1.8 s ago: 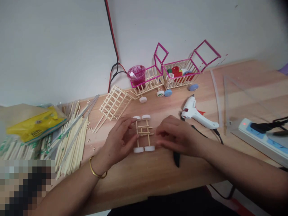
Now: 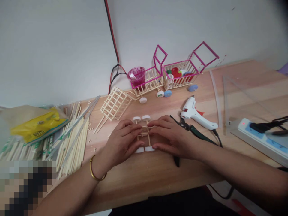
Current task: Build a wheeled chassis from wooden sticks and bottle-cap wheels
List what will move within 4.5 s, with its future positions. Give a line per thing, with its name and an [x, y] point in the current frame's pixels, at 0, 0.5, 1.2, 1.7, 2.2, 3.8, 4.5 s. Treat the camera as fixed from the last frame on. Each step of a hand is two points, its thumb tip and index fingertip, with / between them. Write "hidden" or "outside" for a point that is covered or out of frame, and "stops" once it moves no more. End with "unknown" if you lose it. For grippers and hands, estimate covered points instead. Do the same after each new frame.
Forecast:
left hand: [142, 143]/[146, 131] [141, 145]/[149, 137] [96, 127]/[99, 122] [94, 152]/[94, 156] [65, 215]/outside [113, 164]/[111, 169] [140, 135]/[142, 125]
right hand: [154, 147]/[147, 133] [161, 167]/[152, 156] [163, 151]/[158, 146] [162, 148]/[157, 146] [163, 147]/[160, 147] [164, 131]/[162, 132] [153, 132]/[150, 127]

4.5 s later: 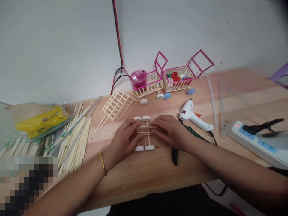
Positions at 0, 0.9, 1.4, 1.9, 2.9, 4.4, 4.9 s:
left hand: [141, 134]/[143, 124] [141, 133]/[146, 125] [138, 133]/[141, 130] [141, 134]/[143, 132] [140, 134]/[142, 132] [139, 136]/[142, 131] [139, 134]/[141, 126]
right hand: [154, 131]/[150, 126] [150, 132]/[148, 127] [151, 132]/[148, 128] [151, 132]/[148, 128] [154, 136]/[147, 133] [154, 136]/[145, 131] [155, 133]/[150, 131]

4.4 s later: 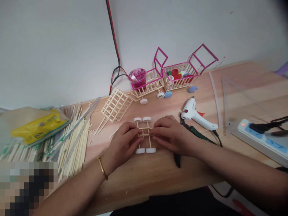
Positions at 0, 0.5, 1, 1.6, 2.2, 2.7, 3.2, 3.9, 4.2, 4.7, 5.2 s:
left hand: [140, 139]/[143, 133] [139, 137]/[141, 128] [134, 131]/[136, 126] [133, 130]/[136, 126] [134, 128]/[130, 135] [129, 130]/[123, 141] outside [131, 130]/[131, 129] [129, 127]/[131, 125] [129, 128]/[131, 127] [129, 128]/[132, 127]
right hand: [155, 138]/[146, 133] [156, 135]/[151, 133] [157, 147]/[151, 147] [154, 151]/[148, 149] [159, 142]/[156, 139] [156, 152]/[151, 145] [156, 157]/[151, 151] [162, 132]/[157, 132] [165, 129]/[158, 129] [165, 132]/[159, 131] [165, 132]/[160, 131]

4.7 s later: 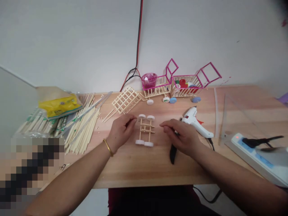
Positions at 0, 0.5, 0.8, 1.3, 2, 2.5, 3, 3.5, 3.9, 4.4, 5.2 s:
left hand: [134, 121]/[136, 120] [135, 120]/[137, 121] [136, 121]/[138, 121] [135, 121]/[138, 120] [131, 117]/[133, 118] [136, 120]/[138, 118] [138, 124]/[141, 122] [141, 126]/[142, 122] [144, 128]/[143, 122] [144, 135]/[143, 123] [138, 129]/[136, 119]
right hand: [165, 128]/[160, 127] [165, 128]/[161, 127] [163, 129]/[157, 128] [160, 130]/[155, 128] [165, 132]/[159, 130] [159, 135]/[153, 132] [155, 140]/[146, 136] [156, 141]/[143, 138] [157, 143]/[142, 142] [157, 143]/[144, 143] [159, 139]/[151, 138]

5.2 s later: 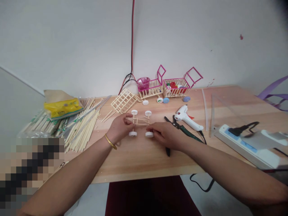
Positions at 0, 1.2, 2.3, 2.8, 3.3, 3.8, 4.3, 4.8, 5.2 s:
wooden stick axle with two white bottle-cap wheels: [149, 124] [149, 116] [144, 109] [149, 113] [150, 113] [146, 111] [152, 117] [151, 115] [155, 119]
left hand: [135, 125]/[133, 117] [141, 123]/[139, 119] [140, 124]/[138, 115] [141, 127]/[141, 117] [141, 126]/[141, 117] [140, 123]/[139, 115] [142, 130]/[142, 120] [143, 129]/[144, 120] [144, 134]/[146, 123]
right hand: [154, 132]/[146, 132] [155, 127]/[146, 124] [156, 122]/[154, 121] [161, 114]/[159, 110] [160, 112]/[160, 117] [160, 111]/[160, 122] [159, 117]/[157, 114] [155, 121]/[154, 118] [154, 122]/[152, 120]

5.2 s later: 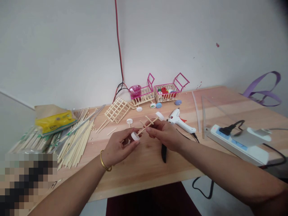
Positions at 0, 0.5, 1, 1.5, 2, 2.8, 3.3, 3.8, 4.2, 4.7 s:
wooden stick axle with two white bottle-cap wheels: [130, 126] [130, 126] [130, 126] [130, 126] [130, 126] [130, 126] [130, 126] [130, 132] [131, 131] [136, 131]
wooden stick axle with two white bottle-cap wheels: [148, 126] [144, 121] [140, 119] [141, 119] [133, 113] [142, 121] [147, 125] [149, 125] [145, 129] [144, 131]
left hand: [138, 142]/[140, 131] [134, 135]/[134, 123] [132, 133]/[131, 126] [133, 133]/[132, 126] [124, 123]/[124, 120] [137, 139]/[134, 131] [144, 149]/[142, 136] [133, 133]/[129, 128] [135, 134]/[130, 127] [140, 135]/[136, 130]
right hand: [147, 130]/[144, 128] [145, 132]/[143, 130] [154, 118]/[156, 110] [148, 123]/[147, 131] [158, 112]/[153, 119] [146, 129]/[143, 125] [144, 133]/[145, 137] [146, 134]/[151, 139] [144, 138]/[148, 141] [144, 140]/[148, 143]

